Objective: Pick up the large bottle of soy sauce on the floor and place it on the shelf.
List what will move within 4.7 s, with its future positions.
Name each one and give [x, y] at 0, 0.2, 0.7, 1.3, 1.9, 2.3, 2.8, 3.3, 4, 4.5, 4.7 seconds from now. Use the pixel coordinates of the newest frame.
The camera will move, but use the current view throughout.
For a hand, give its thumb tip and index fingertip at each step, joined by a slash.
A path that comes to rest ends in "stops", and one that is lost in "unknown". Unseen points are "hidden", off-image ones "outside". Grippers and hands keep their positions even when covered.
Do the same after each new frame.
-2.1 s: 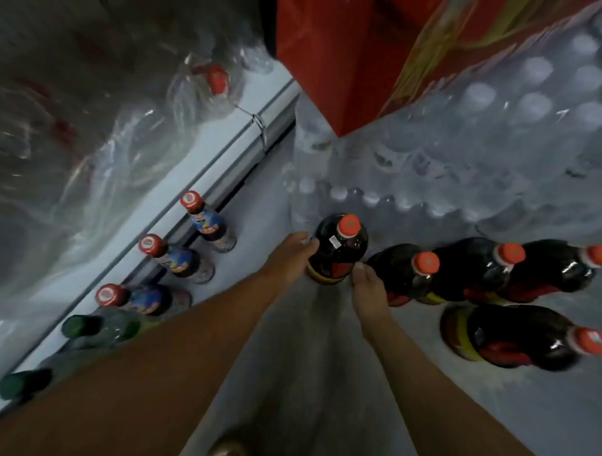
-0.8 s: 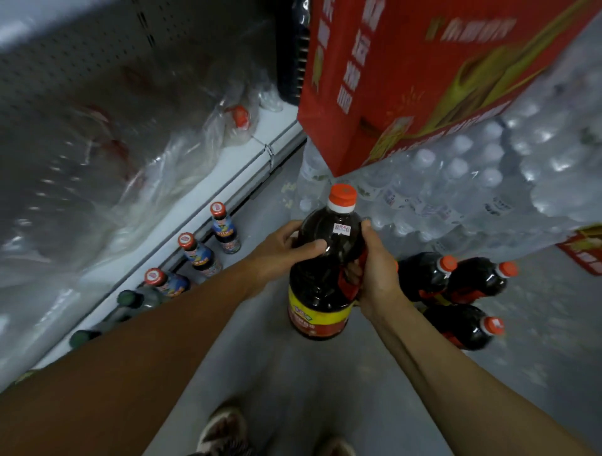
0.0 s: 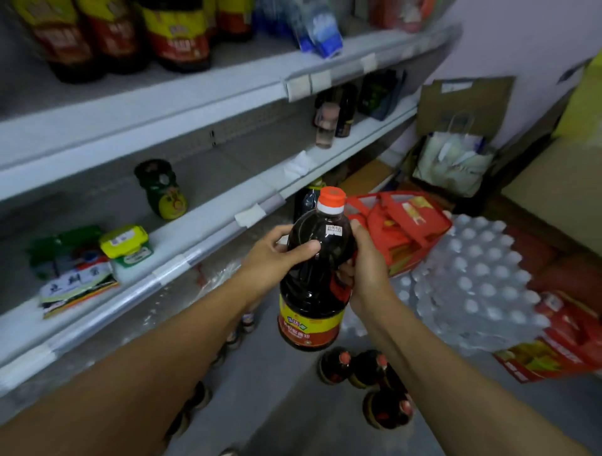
large soy sauce bottle with red cap: [317, 275] [333, 227] [310, 57] outside outside outside outside outside outside outside outside
left hand: [315, 249]/[311, 234] [336, 195]/[325, 184] [331, 12]/[310, 23] outside outside [249, 10]/outside [248, 49]/[223, 35] [238, 45]/[223, 38] [245, 47]/[229, 40] [268, 75]/[268, 73] [274, 129]/[277, 123]
right hand: [347, 223]/[335, 238] [371, 170]/[361, 193] outside/[338, 20] outside outside outside [254, 47]/[264, 7] [239, 32]/[242, 20] [252, 35]/[251, 24] [289, 68]/[300, 61] [296, 125]/[310, 120]

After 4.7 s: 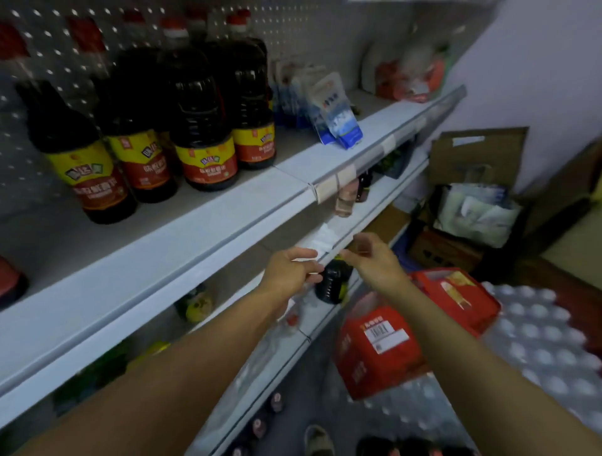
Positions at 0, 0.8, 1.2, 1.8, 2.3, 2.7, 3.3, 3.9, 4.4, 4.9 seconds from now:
large soy sauce bottle with red cap: [374, 448] [374, 448] [374, 448] [374, 448] [381, 454] outside [379, 445] outside outside [494, 424]
left hand: [319, 266]/[320, 255] outside outside [366, 454]/[366, 446] [371, 455]/[372, 446] outside/[368, 449] [377, 449]/[372, 439] outside outside outside/[501, 408]
right hand: [338, 250]/[350, 236] outside outside outside outside outside [399, 442]/[387, 443] outside outside outside

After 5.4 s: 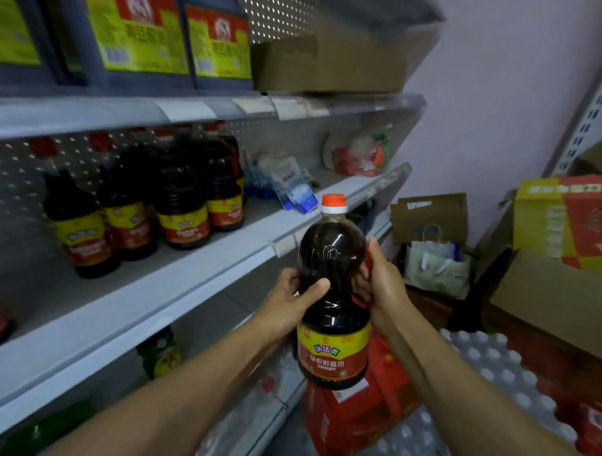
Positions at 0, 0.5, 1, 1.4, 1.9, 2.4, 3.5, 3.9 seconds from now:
large soy sauce bottle with red cap: [333, 296] [284, 211] [284, 183] [274, 181] [276, 179] [273, 176] [257, 168] [257, 168]
left hand: [334, 280]/[313, 273] [280, 199]/[267, 197] [284, 174]/[263, 175] [274, 175]/[255, 172] [270, 179]/[257, 178] [277, 212]/[265, 203] [268, 209]/[255, 208] [284, 221]/[277, 217]
right hand: [368, 236]/[367, 273] [309, 170]/[305, 190] [292, 151]/[282, 164] [279, 151]/[271, 163] [286, 162]/[279, 165] [278, 205]/[279, 191] [270, 198]/[267, 192] [297, 196]/[303, 198]

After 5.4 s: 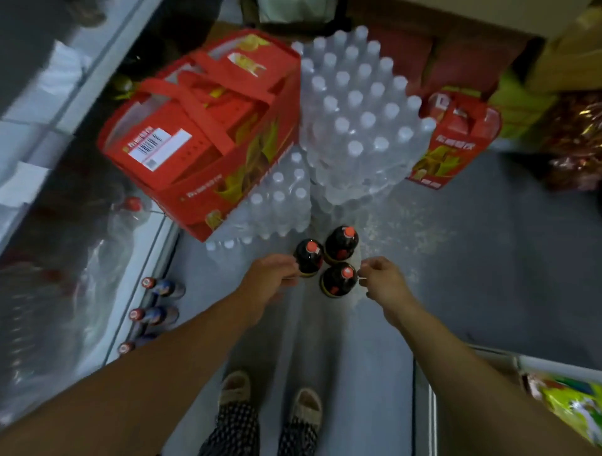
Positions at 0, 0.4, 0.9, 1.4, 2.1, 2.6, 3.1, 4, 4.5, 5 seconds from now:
large soy sauce bottle with red cap: [339, 279] [339, 279] [334, 280] [313, 301] [306, 305] [304, 309] [314, 280] hidden hidden hidden
left hand: [296, 263]/[298, 261] [307, 288]/[308, 284] [301, 294]/[302, 291] [297, 295]/[298, 294] [301, 290]/[307, 289] [297, 285]/[308, 291] [309, 241]/[309, 242] unknown
right hand: [362, 265]/[359, 265] [344, 296]/[343, 294] [328, 289]/[333, 282] [320, 291]/[318, 290] [320, 291]/[314, 294] [321, 285]/[318, 301] [349, 229]/[345, 257] unknown

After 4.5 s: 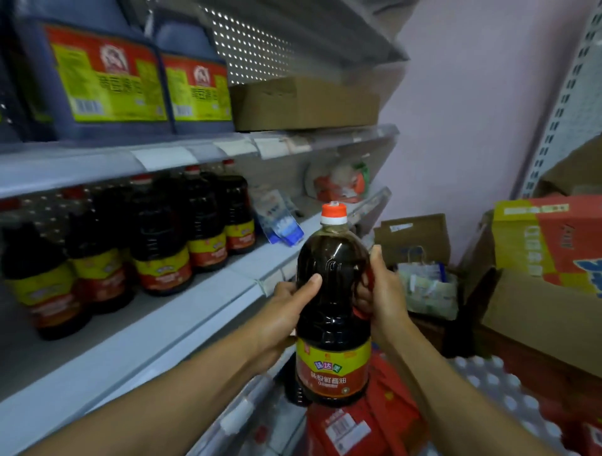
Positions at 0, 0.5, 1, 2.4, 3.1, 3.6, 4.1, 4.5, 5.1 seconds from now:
large soy sauce bottle with red cap: [333, 310] [277, 238] [275, 212] [268, 212] stops
left hand: [321, 272]/[316, 281] [265, 221]/[266, 229] [262, 199]/[257, 208] [253, 223]/[248, 232] [253, 225]/[248, 236] [260, 232]/[254, 244] [277, 266]/[291, 279] [338, 380]/[348, 390] outside
right hand: [373, 244]/[370, 280] [296, 200]/[292, 219] [279, 175]/[270, 189] [283, 225]/[278, 220] [283, 224]/[275, 222] [285, 223]/[282, 227] [316, 261]/[319, 263] [373, 376]/[377, 381] outside

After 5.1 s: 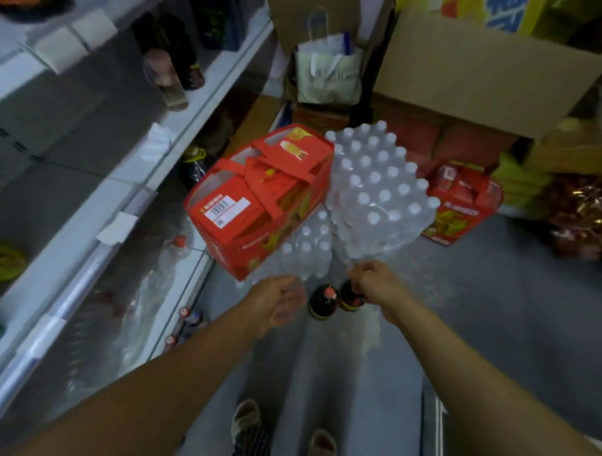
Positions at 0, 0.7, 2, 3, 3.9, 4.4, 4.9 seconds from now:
large soy sauce bottle with red cap: [324, 302] [324, 302] [316, 329] [315, 328] [299, 279] [106, 182] outside
left hand: [294, 277]/[301, 283] [310, 311]/[312, 311] [317, 329]/[311, 316] [316, 312]/[318, 317] [286, 240]/[285, 248] [99, 144]/[48, 121] outside
right hand: [346, 272]/[351, 277] [336, 319]/[338, 322] [326, 312]/[319, 315] [334, 305]/[325, 315] [324, 199]/[300, 219] [129, 22]/[132, 96] outside

